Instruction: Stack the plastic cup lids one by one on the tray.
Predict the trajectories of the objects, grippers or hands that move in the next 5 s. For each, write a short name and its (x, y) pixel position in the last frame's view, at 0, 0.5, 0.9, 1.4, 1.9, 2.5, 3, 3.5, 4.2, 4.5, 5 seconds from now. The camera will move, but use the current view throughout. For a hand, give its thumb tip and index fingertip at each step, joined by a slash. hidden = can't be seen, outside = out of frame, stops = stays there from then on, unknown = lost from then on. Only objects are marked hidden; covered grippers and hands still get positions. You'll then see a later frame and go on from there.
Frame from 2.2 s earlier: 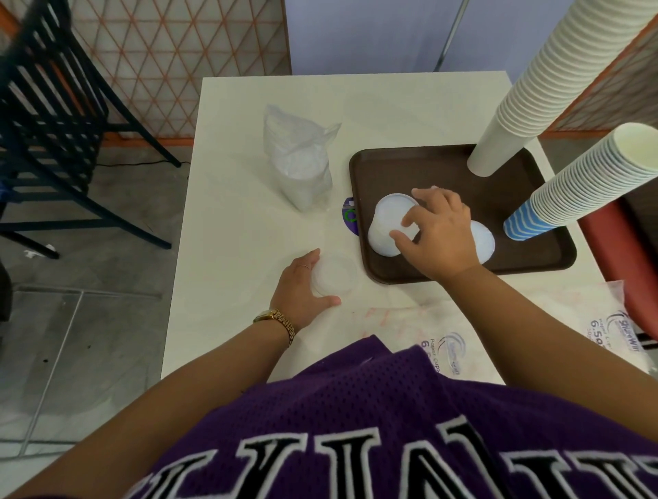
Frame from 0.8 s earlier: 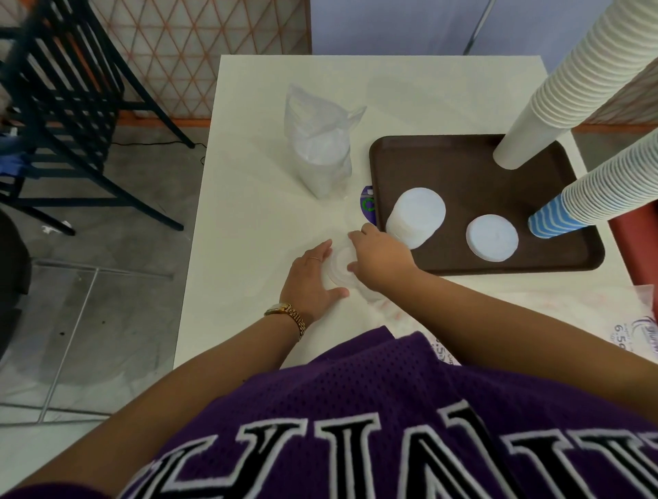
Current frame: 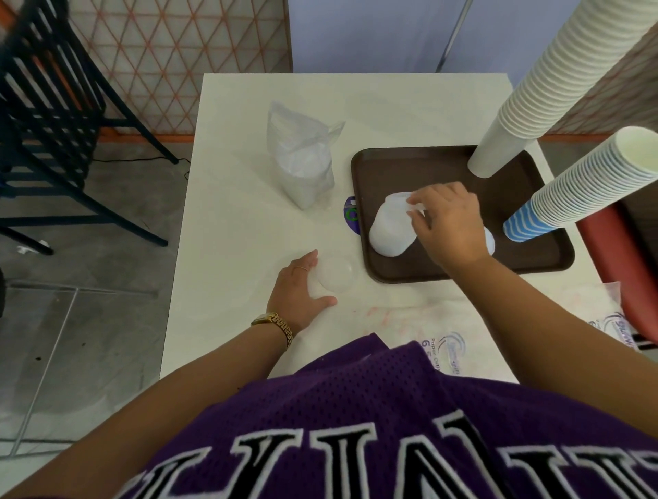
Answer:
translucent plastic cup lid: (407, 203) (400, 214) (401, 215) (401, 215) (401, 215) (401, 215) hidden hidden hidden hidden hidden
translucent plastic cup lid: (335, 272) (335, 272) (335, 272) (334, 272) (341, 272) (356, 256) (406, 205) (395, 221) hidden hidden hidden
clear plastic bag: (302, 154) (302, 154) (302, 154) (302, 154) (302, 154) (302, 154) (302, 154) (302, 154) (306, 163) (307, 163) (440, 292)
tall stack of plastic lids: (305, 173) (305, 173) (305, 173) (305, 173) (305, 173) (305, 173) (305, 173) (305, 173) (307, 174) (308, 176) (436, 301)
left hand: (336, 298)/(313, 250) (336, 297)/(312, 250) (336, 297)/(313, 251) (339, 296)/(313, 251) (352, 291)/(324, 246) (379, 284)/(343, 233) (341, 295)/(317, 251) (341, 295)/(317, 252) (284, 134)/(282, 120) (276, 121)/(281, 110) (400, 251)/(440, 246)
right hand: (412, 211)/(414, 201) (400, 240)/(400, 226) (389, 232)/(393, 221) (334, 280)/(336, 244) (350, 244)/(348, 243) (353, 245)/(334, 241) (395, 231)/(390, 178) (389, 241)/(373, 200) (334, 154)/(335, 160) (340, 145)/(358, 171) (498, 249)/(493, 253)

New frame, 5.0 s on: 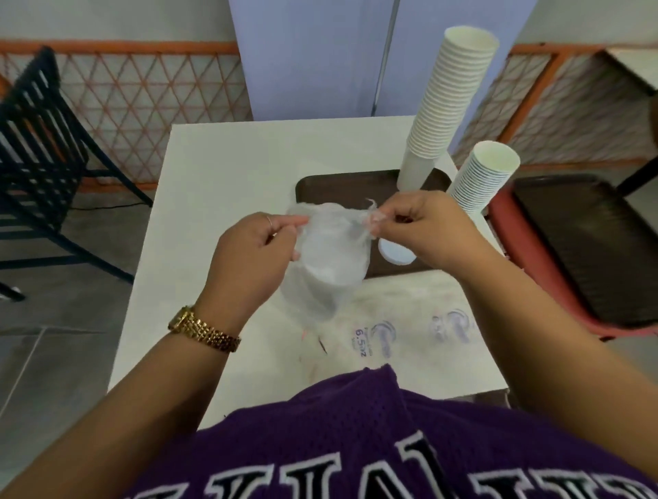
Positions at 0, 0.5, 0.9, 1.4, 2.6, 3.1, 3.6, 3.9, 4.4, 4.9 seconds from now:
clear plastic bag: (327, 257) (430, 347) (437, 370) (394, 348) (351, 350) (295, 346) (228, 357) (222, 350) (309, 256) (441, 234)
tall stack of plastic lids: (331, 270) (426, 350) (432, 378) (388, 363) (342, 381) (280, 378) (223, 395) (216, 388) (307, 302) (414, 270)
small bunch of translucent lids: hidden hidden hidden hidden (365, 344) (319, 318) (281, 283) (275, 285) (278, 286) (281, 286)
left hand: (286, 223)/(312, 216) (397, 349)/(404, 324) (395, 364)/(407, 334) (395, 400)/(364, 313) (352, 372)/(343, 324) (286, 370)/(285, 322) (221, 382)/(210, 338) (214, 377)/(200, 335) (295, 280)/(284, 254) (381, 276)/(386, 287)
right hand: (368, 222)/(366, 226) (462, 306)/(451, 299) (486, 304)/(471, 297) (411, 387)/(399, 328) (369, 382)/(349, 329) (338, 312)/(331, 303) (292, 285)/(302, 281) (289, 278)/(302, 288) (332, 287)/(321, 280) (423, 296)/(416, 253)

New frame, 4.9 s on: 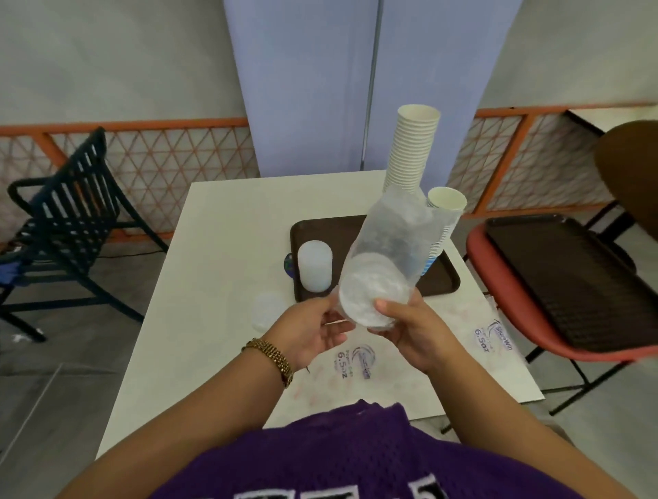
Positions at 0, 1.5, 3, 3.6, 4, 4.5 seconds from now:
clear plastic bag: (391, 257) (390, 288) (415, 339) (391, 329) (424, 334) (439, 343)
tall stack of plastic lids: (373, 289) (408, 304) (422, 332) (396, 310) (437, 345) (434, 350)
left hand: (343, 292)/(349, 302) (399, 296)/(379, 276) (418, 317)/(374, 288) (380, 291)/(364, 290) (440, 341)/(396, 295) (430, 375)/(399, 319)
right hand: (372, 304)/(376, 275) (428, 356)/(427, 344) (427, 329)/(415, 305) (413, 388)/(421, 380) (430, 349)/(423, 297) (464, 306)/(455, 285)

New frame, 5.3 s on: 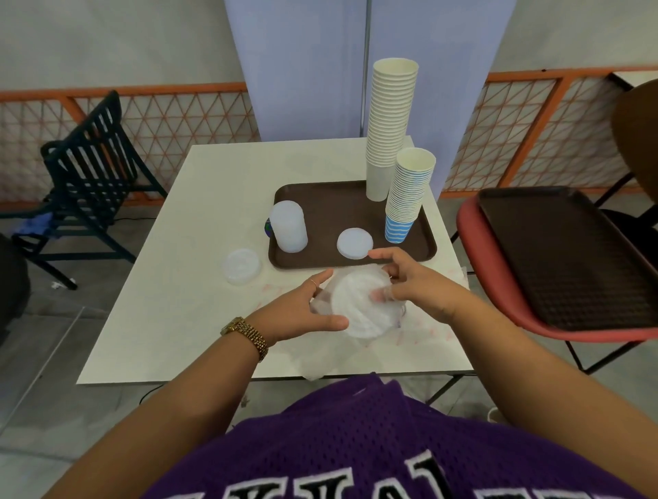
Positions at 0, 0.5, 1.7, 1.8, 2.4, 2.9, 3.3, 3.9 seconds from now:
clear plastic bag: (355, 309) (260, 312) (125, 267) (123, 263) (121, 215) (230, 207) (340, 266) (358, 260)
tall stack of plastic lids: (365, 301) (326, 266) (234, 252) stops
left hand: (350, 321)/(332, 269) (272, 311)/(275, 296) (136, 279)/(145, 268) (134, 273)/(143, 262) (144, 227)/(153, 210) (243, 229)/(244, 158) (335, 238)/(323, 243) (322, 242)/(335, 242)
right hand: (371, 299)/(365, 258) (332, 258)/(338, 252) (237, 242)/(248, 249) (239, 244)/(251, 249) (244, 202)/(245, 206) (296, 222)/(294, 215) (370, 219)/(371, 200) (396, 268)/(395, 270)

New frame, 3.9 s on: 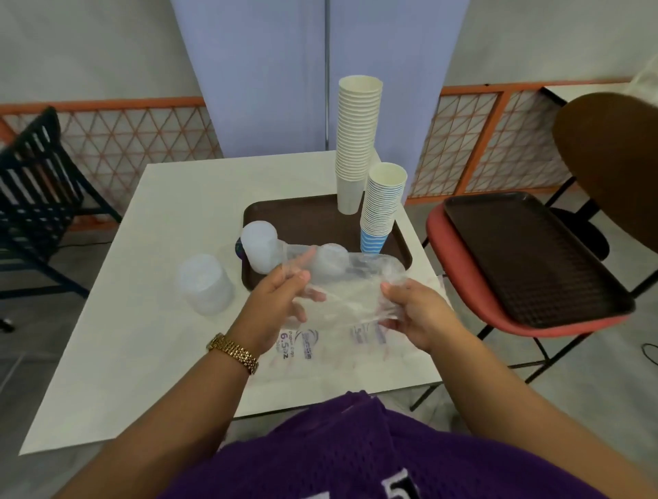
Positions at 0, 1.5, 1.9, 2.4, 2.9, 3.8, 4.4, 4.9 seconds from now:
clear plastic bag: (344, 285) (339, 324) (346, 321) (346, 327) (336, 325) (307, 316) stops
small bunch of white lids: hidden hidden hidden hidden hidden (191, 270) (188, 272) (196, 252)
left hand: (304, 267)/(318, 265) (296, 317)/(291, 304) (340, 319)/(338, 293) (349, 337)/(341, 309) (305, 335)/(293, 308) (190, 317)/(174, 302) (186, 304)/(175, 271) (200, 304)/(181, 257)
right hand: (379, 286)/(378, 287) (384, 308)/(395, 305) (357, 309)/(356, 294) (355, 326)/(359, 300) (372, 317)/(374, 293) (215, 290)/(221, 259) (186, 304)/(184, 251) (180, 273)/(202, 236)

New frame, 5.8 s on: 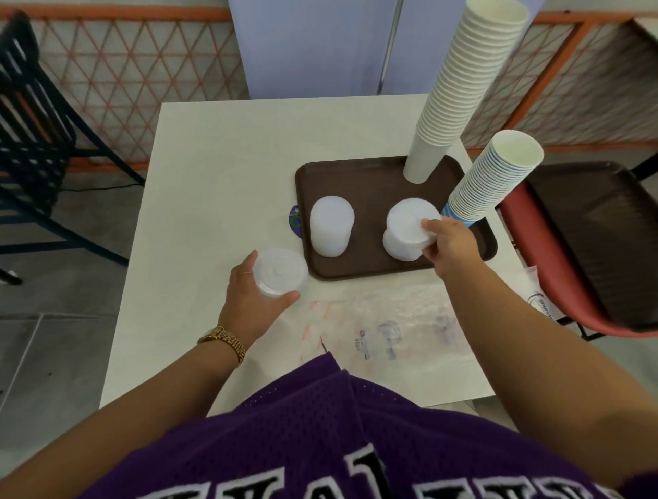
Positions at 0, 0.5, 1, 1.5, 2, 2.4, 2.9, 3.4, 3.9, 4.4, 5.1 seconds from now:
small bunch of white lids: (413, 221) (409, 244) (400, 243) (396, 245) (394, 245) (394, 245) (394, 245) hidden hidden hidden hidden
translucent plastic cup lid: (280, 271) (282, 271) (282, 271) (281, 271) (282, 271) (281, 269) (400, 216) (399, 242) (396, 246) (386, 239) (386, 239)
left hand: (297, 293)/(254, 251) (298, 293)/(253, 253) (299, 293)/(253, 253) (300, 304)/(251, 253) (304, 295)/(273, 254) (307, 293)/(275, 253) (302, 299)/(270, 254) (301, 298)/(268, 252) (299, 298)/(269, 252) (304, 299)/(274, 253) (304, 302)/(278, 255)
right hand: (419, 221)/(429, 218) (425, 239)/(436, 230) (383, 261)/(394, 221) (384, 233)/(402, 204) (289, 272)/(303, 253) (291, 263)/(301, 251) (410, 218)/(410, 212) (389, 264)/(402, 232) (383, 262)/(379, 228) (372, 223)/(372, 215) (291, 265)/(298, 246)

